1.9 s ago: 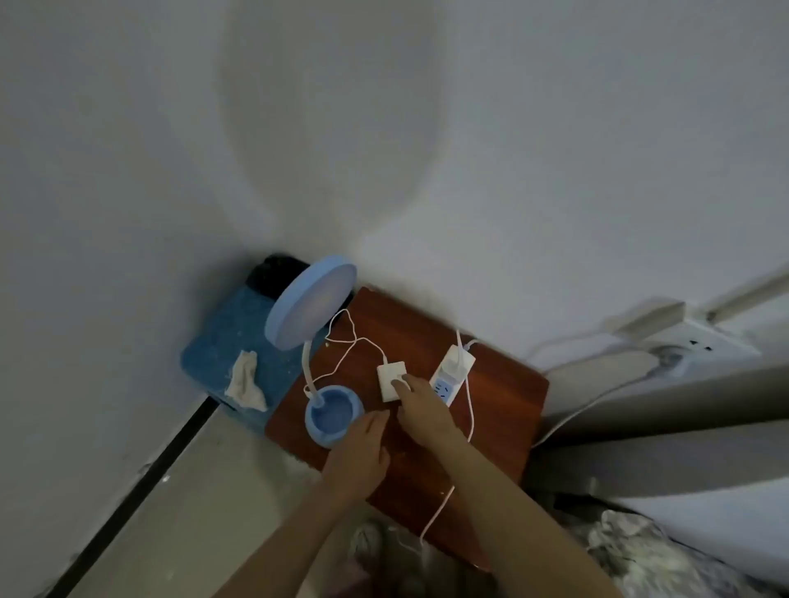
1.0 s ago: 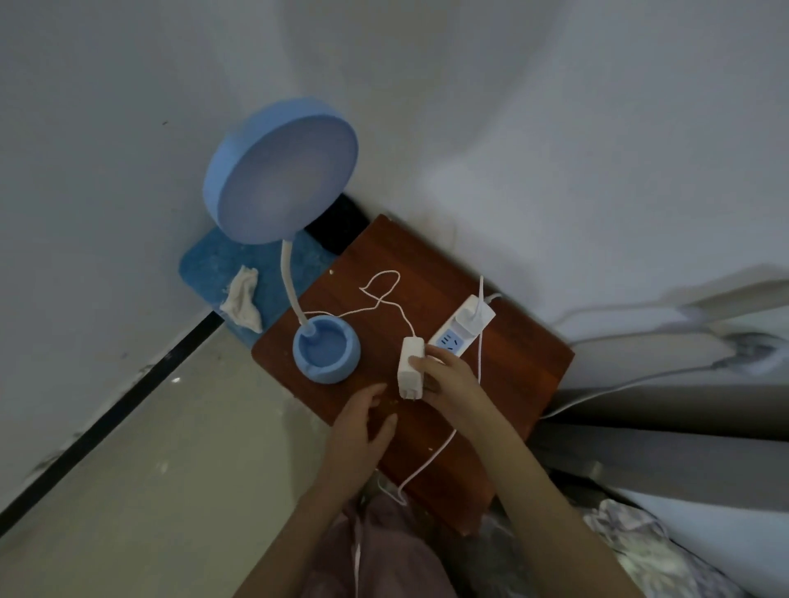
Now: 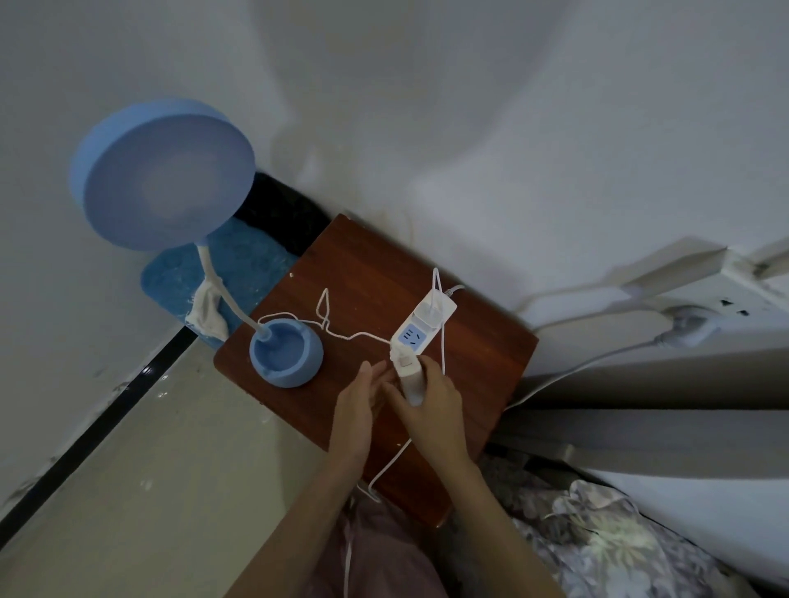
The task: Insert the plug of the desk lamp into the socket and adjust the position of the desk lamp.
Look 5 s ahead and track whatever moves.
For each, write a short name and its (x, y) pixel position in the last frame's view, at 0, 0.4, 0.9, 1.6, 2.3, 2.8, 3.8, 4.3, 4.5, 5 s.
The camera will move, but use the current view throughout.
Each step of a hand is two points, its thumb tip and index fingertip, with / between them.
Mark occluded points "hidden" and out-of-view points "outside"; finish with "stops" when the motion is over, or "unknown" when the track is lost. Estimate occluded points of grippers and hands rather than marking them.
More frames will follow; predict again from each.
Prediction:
blue gooseneck desk lamp: (285, 350) (285, 350) (285, 350) (285, 350) (285, 350) (285, 350) (285, 350) (285, 350) (285, 350) (303, 347)
white lamp plug adapter: (408, 374) (416, 372) (436, 346) (431, 335) (415, 320) (418, 332) (412, 328) (409, 334) stops
left hand: (371, 364)/(394, 359) (353, 364)/(364, 352) (381, 321)/(389, 307) (391, 339)/(394, 326) (404, 312)/(406, 302) (411, 326)/(408, 313) (403, 320)/(402, 311) (300, 351)/(310, 339) (257, 312)/(256, 298) (224, 252)/(239, 242)
right hand: (384, 381)/(409, 352) (408, 381)/(413, 358) (424, 354)/(439, 340) (423, 346)/(431, 326) (416, 340)/(426, 318) (420, 356)/(430, 332) (415, 345)/(423, 323) (404, 316)/(382, 289) (309, 315)/(293, 292) (264, 293)/(270, 296)

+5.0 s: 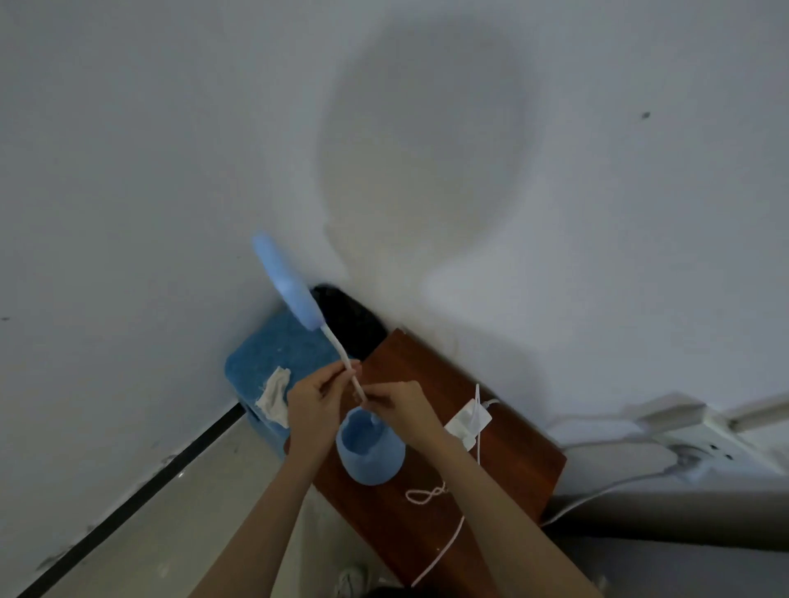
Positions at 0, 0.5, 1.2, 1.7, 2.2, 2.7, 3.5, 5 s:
blue gooseneck desk lamp: (369, 443) (411, 414) (428, 396) (419, 418) (418, 433) (429, 428) (407, 450) (410, 461)
left hand: (342, 370)/(352, 363) (384, 381)/(389, 362) (429, 376)/(430, 366) (414, 381)/(416, 375) (416, 390)/(421, 394) (428, 388)/(429, 391) (395, 373)/(404, 381) (392, 344)/(405, 346)
right hand: (359, 400)/(359, 400) (392, 363)/(392, 354) (440, 344)/(439, 322) (454, 454)/(452, 397) (446, 465)/(441, 409) (404, 472)/(427, 405) (467, 451)/(453, 416) (443, 499)/(433, 428)

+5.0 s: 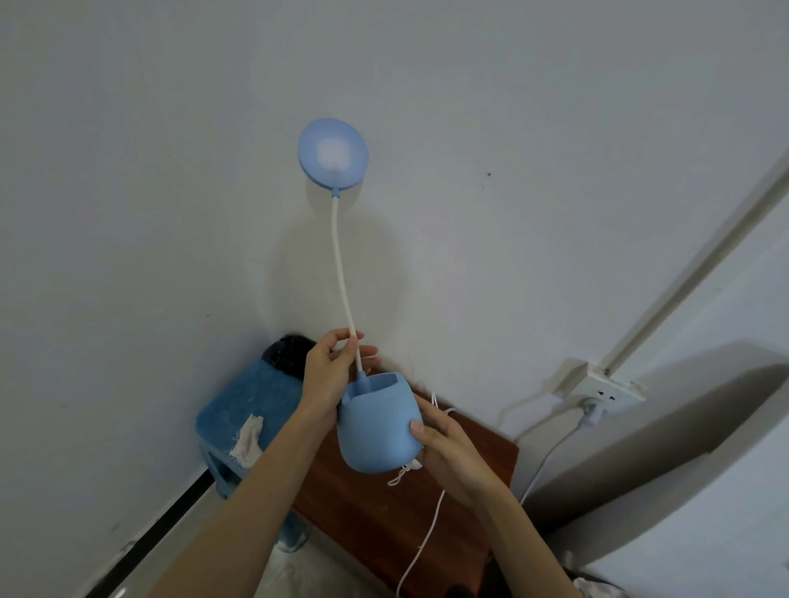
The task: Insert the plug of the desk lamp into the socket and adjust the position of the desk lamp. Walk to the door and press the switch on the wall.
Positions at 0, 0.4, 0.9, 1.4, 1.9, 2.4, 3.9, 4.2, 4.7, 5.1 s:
blue gooseneck desk lamp: (377, 422) (380, 421) (378, 435) (358, 478) (349, 473) (357, 461) (367, 446) (367, 446) (367, 446) hidden
left hand: (354, 337)/(363, 335) (357, 335)/(365, 333) (365, 362)/(370, 362) (316, 330)/(318, 316) (316, 331)/(311, 312) (345, 357)/(344, 332) (284, 511)/(265, 485) outside outside unknown
right hand: (399, 421)/(390, 391) (393, 431)/(394, 392) (363, 444)/(396, 383) (344, 496)/(360, 453) (337, 485)/(355, 443) (343, 482)/(365, 435) (328, 498)/(323, 457) outside/(241, 579) outside unknown

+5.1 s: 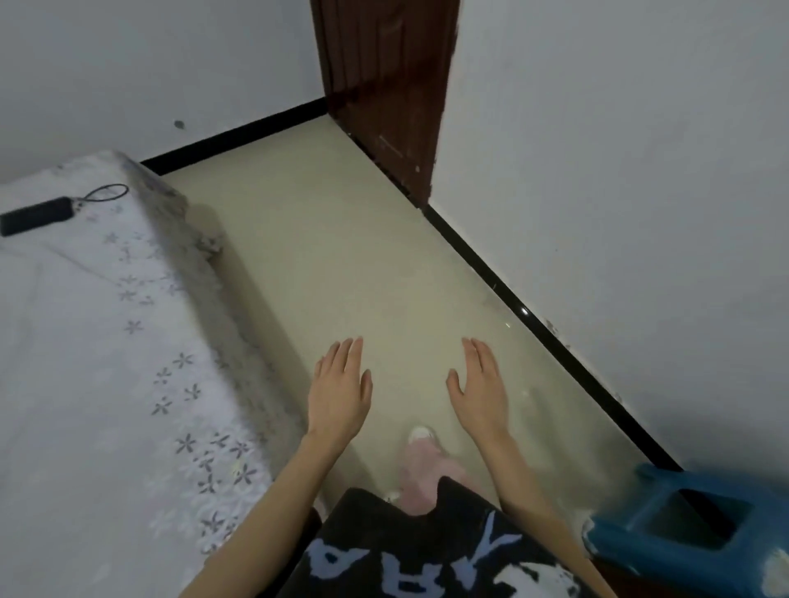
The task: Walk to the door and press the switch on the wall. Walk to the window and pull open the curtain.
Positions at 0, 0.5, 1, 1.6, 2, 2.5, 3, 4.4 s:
left hand: (364, 371)/(354, 345) (368, 210)/(356, 193) (395, 101)/(387, 100) outside outside outside outside (302, 68)/(286, 76)
right hand: (456, 372)/(466, 342) (429, 207)/(435, 184) (445, 125)/(454, 111) outside outside outside outside (333, 64)/(326, 52)

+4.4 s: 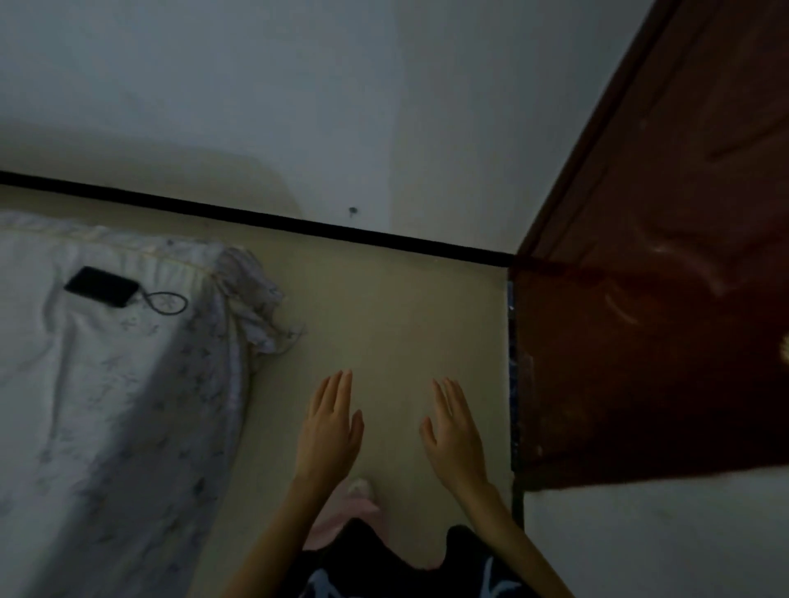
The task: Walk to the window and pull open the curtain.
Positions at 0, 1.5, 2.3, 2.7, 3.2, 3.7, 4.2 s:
left hand: (358, 412)/(345, 385) (208, 120)/(190, 118) (70, 76)/(56, 85) outside outside outside outside
right hand: (427, 412)/(437, 376) (239, 109)/(231, 97) (100, 72)/(86, 66) (9, 78)/outside outside outside outside

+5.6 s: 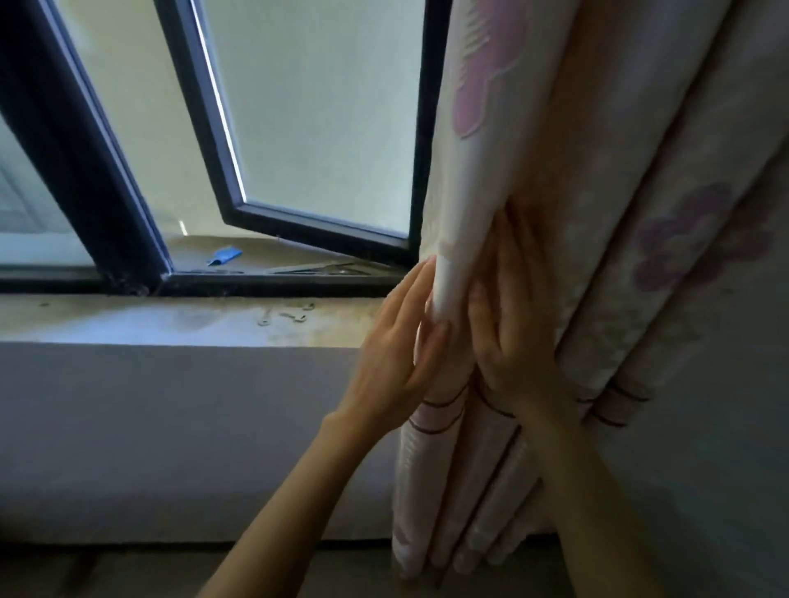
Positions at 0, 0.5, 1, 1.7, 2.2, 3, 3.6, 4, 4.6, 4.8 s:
pink floral striped curtain: hidden (626, 54) outside hidden hidden hidden hidden hidden hidden hidden

